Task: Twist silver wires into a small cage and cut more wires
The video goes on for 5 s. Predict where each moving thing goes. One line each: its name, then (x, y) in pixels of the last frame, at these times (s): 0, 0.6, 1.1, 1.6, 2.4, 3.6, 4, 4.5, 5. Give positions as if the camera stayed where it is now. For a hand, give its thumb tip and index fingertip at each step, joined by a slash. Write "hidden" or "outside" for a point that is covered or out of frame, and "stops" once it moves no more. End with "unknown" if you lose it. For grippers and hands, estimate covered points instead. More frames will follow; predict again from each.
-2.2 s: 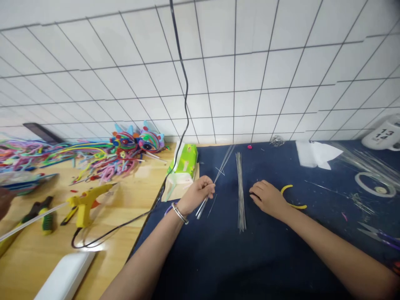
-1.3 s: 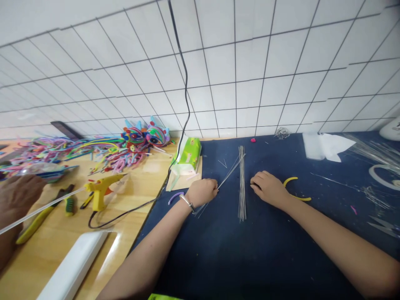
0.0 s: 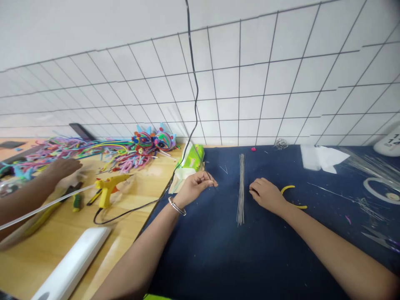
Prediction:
small bunch of long silver wires: (194, 148) (213, 154) (216, 149) (243, 163) (244, 185) (243, 170) (235, 165) (232, 167) (240, 159)
left hand: (214, 182)/(212, 185) (217, 186)/(215, 189) (216, 186)/(215, 188) (233, 205)/(235, 206) (234, 215)/(235, 212) (230, 212)/(232, 212) (227, 202)/(226, 203) stops
right hand: (253, 190)/(252, 191) (253, 189)/(252, 191) (252, 190)/(251, 191) (238, 197)/(233, 192) (238, 196)/(238, 198) (233, 200)/(229, 199) (247, 216)/(248, 216) (240, 206)/(241, 209) (230, 202)/(232, 205)

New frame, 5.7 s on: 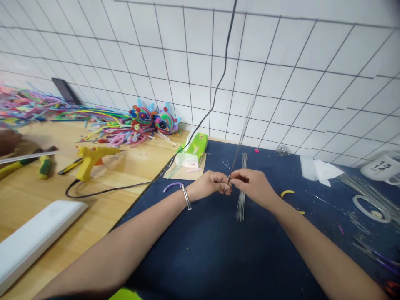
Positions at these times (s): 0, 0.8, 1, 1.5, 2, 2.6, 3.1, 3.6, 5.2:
small bunch of long silver wires: (239, 148) (246, 151) (237, 153) (224, 137) (211, 131) (225, 139) (214, 134) (220, 134) (239, 161)
left hand: (231, 188)/(230, 190) (227, 191)/(228, 193) (226, 183)/(226, 186) (220, 178)/(219, 179) (218, 172)/(215, 175) (218, 172)/(216, 175) (219, 172)/(217, 175) (222, 169)/(221, 174) (235, 188)/(234, 189)
right hand: (235, 181)/(232, 181) (228, 186)/(230, 187) (230, 182)/(229, 177) (232, 183)/(229, 182) (226, 192)/(221, 189) (224, 194)/(220, 191) (224, 194)/(220, 191) (236, 179)/(230, 179) unknown

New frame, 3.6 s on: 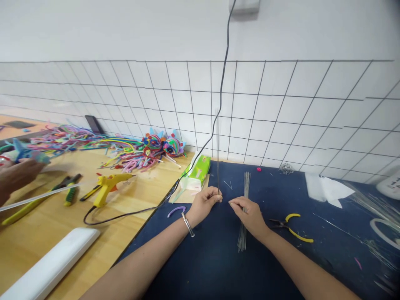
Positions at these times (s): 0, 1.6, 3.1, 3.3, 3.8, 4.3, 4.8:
small bunch of long silver wires: (218, 161) (237, 187) (242, 189) (243, 188) (239, 183) stops
red-handled scissors: hidden hidden outside outside (311, 259) (351, 279) (351, 279)
left hand: (221, 195)/(220, 201) (234, 215)/(233, 216) (238, 222)/(238, 219) (238, 222)/(239, 220) (237, 217)/(238, 215) stops

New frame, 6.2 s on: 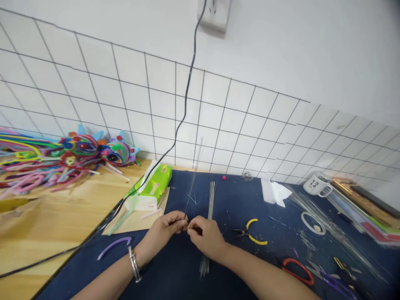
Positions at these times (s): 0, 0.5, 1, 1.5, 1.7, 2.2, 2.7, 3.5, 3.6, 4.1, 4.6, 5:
small bunch of long silver wires: (192, 186) (193, 191) (192, 201) (193, 199) (195, 199) (195, 199) (199, 200) stops
red-handled scissors: (294, 269) (294, 269) (294, 269) (294, 269) (294, 269) (294, 269) (294, 269) (294, 269) (294, 269) (289, 278) (288, 268) (226, 240)
single short silver wire: (189, 225) (197, 213) (198, 231) (198, 224) (198, 226) (198, 225) (231, 209) (235, 212) stops
left hand: (188, 221)/(188, 226) (190, 224)/(191, 226) (191, 225)/(193, 227) (192, 227)/(193, 227) (193, 228)/(193, 229) (194, 228)/(195, 230) (195, 231)/(196, 233) (196, 234)/(196, 234) (195, 234)/(196, 234) (194, 231)/(195, 231) (192, 230)/(195, 230) (192, 227)/(195, 230)
right hand: (193, 231)/(190, 230) (199, 226)/(197, 224) (201, 234)/(199, 232) (198, 239)/(197, 236) (197, 240)/(197, 238) (199, 243)/(196, 241) (234, 211)/(233, 211) (242, 214)/(243, 216) (250, 221)/(251, 224) (301, 297)/(290, 279) (284, 281)/(280, 254) (219, 237)/(215, 231)

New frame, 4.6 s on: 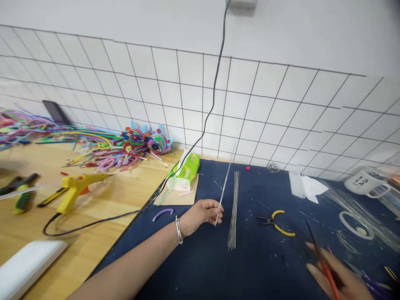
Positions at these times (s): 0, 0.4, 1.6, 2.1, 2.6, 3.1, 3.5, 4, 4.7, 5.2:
small bunch of long silver wires: (224, 187) (225, 188) (235, 198) (233, 200) (227, 205) (223, 200) stops
red-handled scissors: (322, 260) (257, 217) (250, 212) (248, 216) (239, 223) (236, 221) (237, 221) (268, 236) (286, 274) (286, 274)
bunch of short cut silver wire pieces: hidden hidden hidden hidden hidden (213, 233) (212, 231) (209, 220) (205, 213) (203, 215)
left hand: (221, 210)/(223, 212) (221, 208)/(223, 211) (226, 219)/(228, 222) (227, 221)/(228, 224) (220, 230)/(223, 234) (217, 227)/(220, 231) (217, 228)/(220, 232) (210, 216)/(213, 218) (208, 210)/(210, 211) (206, 213)/(209, 213)
right hand: (314, 273)/(310, 247) (246, 219)/(242, 215) (240, 225)/(239, 227) (240, 229)/(234, 228) (234, 235)/(231, 241) (237, 241)/(229, 241) (237, 240)/(231, 241) (267, 241)/(261, 227) (239, 211)/(241, 218) (222, 207)/(227, 208)

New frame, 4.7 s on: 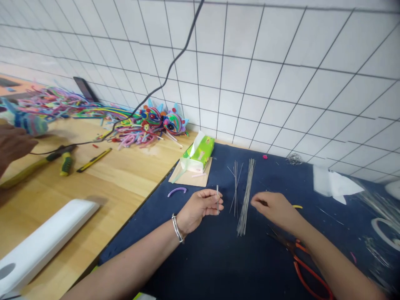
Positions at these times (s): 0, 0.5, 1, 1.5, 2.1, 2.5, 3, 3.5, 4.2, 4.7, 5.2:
small bunch of long silver wires: (236, 188) (235, 186) (237, 188) (233, 176) (236, 181) (236, 182) (237, 181) (235, 183) (240, 181) (239, 183) (234, 184)
bunch of short cut silver wire pieces: (217, 198) (216, 200) (215, 198) (218, 201) (222, 207) (222, 208) (223, 208) (224, 209) (227, 211) (227, 209) (225, 207)
left hand: (220, 196)/(223, 196) (218, 199)/(221, 199) (217, 198)/(220, 198) (221, 201)/(222, 204) (224, 209)/(224, 211) (225, 210)/(225, 212) (227, 212)/(227, 212) (227, 214)/(228, 216) (229, 214)/(228, 216) (228, 213)/(228, 215) (227, 211)/(226, 214)
right hand: (254, 202)/(255, 208) (234, 194)/(239, 195) (236, 196)/(239, 200) (230, 206)/(230, 206) (229, 209)/(229, 211) (229, 209)/(228, 212) (229, 209)/(230, 212) (228, 210)/(225, 211) (235, 208)/(232, 198) (231, 209)/(229, 214) (229, 207)/(228, 211)

